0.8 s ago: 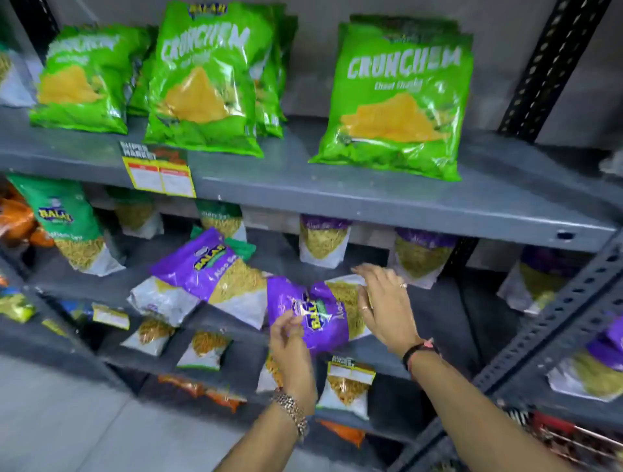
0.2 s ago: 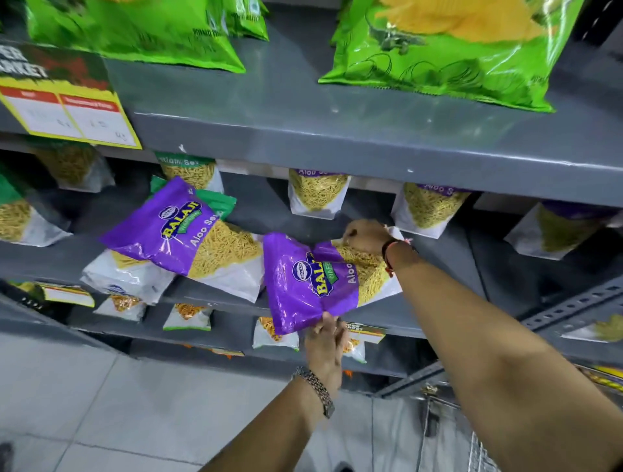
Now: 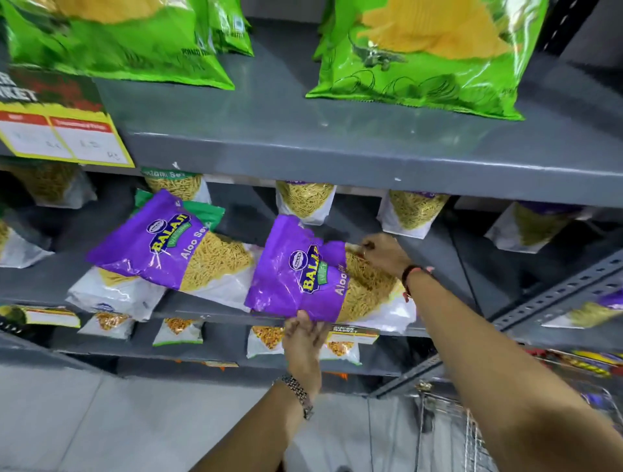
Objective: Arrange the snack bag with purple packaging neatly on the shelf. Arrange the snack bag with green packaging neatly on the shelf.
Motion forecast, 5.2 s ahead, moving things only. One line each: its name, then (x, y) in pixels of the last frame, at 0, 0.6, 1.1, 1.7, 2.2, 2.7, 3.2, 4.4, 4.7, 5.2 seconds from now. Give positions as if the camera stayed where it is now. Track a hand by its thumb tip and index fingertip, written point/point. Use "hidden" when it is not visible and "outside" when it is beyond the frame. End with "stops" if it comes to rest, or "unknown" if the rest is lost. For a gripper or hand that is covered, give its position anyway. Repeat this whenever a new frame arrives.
purple Aloo Sev snack bag: (331, 280) (362, 332) (397, 280) (412, 247) (391, 251) stops
purple Aloo Sev snack bag: (180, 253) (180, 253) (180, 253) (180, 253) (185, 252) (192, 255) (270, 295) (263, 231) stops
green Ratlami Sev snack bag: (122, 287) (122, 287) (122, 287) (122, 287) (122, 287) (122, 287) (122, 287) (146, 254) (140, 254) (125, 276)
left hand: (306, 311)/(312, 313) (317, 287)/(314, 299) (348, 238)/(351, 248) (311, 248)/(320, 246) (190, 282)/(205, 295) (174, 285)/(171, 293) (232, 292)/(231, 304) (124, 233)/(126, 228) (118, 252)/(118, 261) (91, 303)/(95, 310)
right hand: (363, 249)/(361, 261) (414, 372)/(412, 377) (439, 318)/(437, 315) (403, 306)/(393, 300) (240, 232)/(239, 240) (243, 243)/(244, 245) (327, 313)/(325, 318) (241, 298)/(232, 298) (172, 269)/(166, 277) (192, 297)/(182, 300)

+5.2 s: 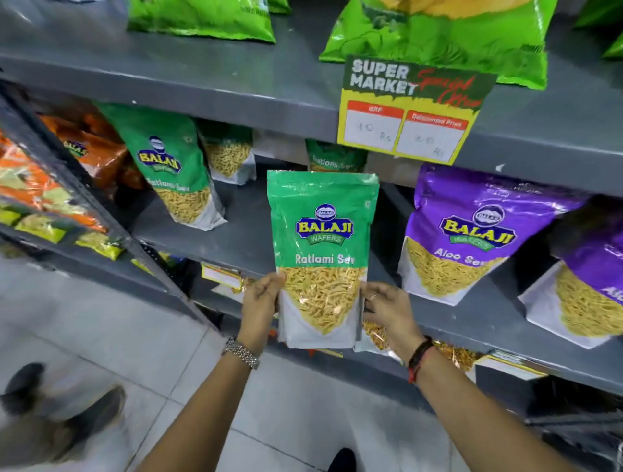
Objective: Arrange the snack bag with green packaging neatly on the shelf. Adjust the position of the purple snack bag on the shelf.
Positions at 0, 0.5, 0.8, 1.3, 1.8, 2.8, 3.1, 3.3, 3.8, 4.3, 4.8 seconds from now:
purple Aloo Sev snack bag: (587, 292) (587, 292) (587, 292) (587, 292) (587, 292) (587, 292) (587, 292) (587, 292) (587, 292) (587, 292) (620, 285)
purple Aloo Sev snack bag: (465, 238) (465, 238) (465, 238) (465, 238) (465, 238) (479, 242) (484, 242) stops
green Ratlami Sev snack bag: (322, 259) (328, 251) (333, 208) (320, 203) (301, 194) (299, 198) (299, 198) (299, 198) (302, 199) (307, 204) (307, 204)
left hand: (284, 276)/(289, 284) (286, 264)/(293, 275) (294, 219)/(300, 228) (313, 251)/(291, 224) (291, 240)/(276, 212) (435, 281)/(424, 267) (433, 283)/(408, 254) (368, 260)/(309, 241) (328, 242)/(279, 222) (391, 290)/(340, 266) (562, 321)/(547, 287)
right hand: (362, 289)/(357, 291) (367, 277)/(361, 289) (373, 235)/(366, 241) (345, 250)/(343, 243) (329, 237)/(326, 223) (486, 294)/(488, 274) (492, 297)/(493, 278) (495, 313)/(500, 298) (502, 328)/(506, 314) (580, 354)/(602, 349) outside

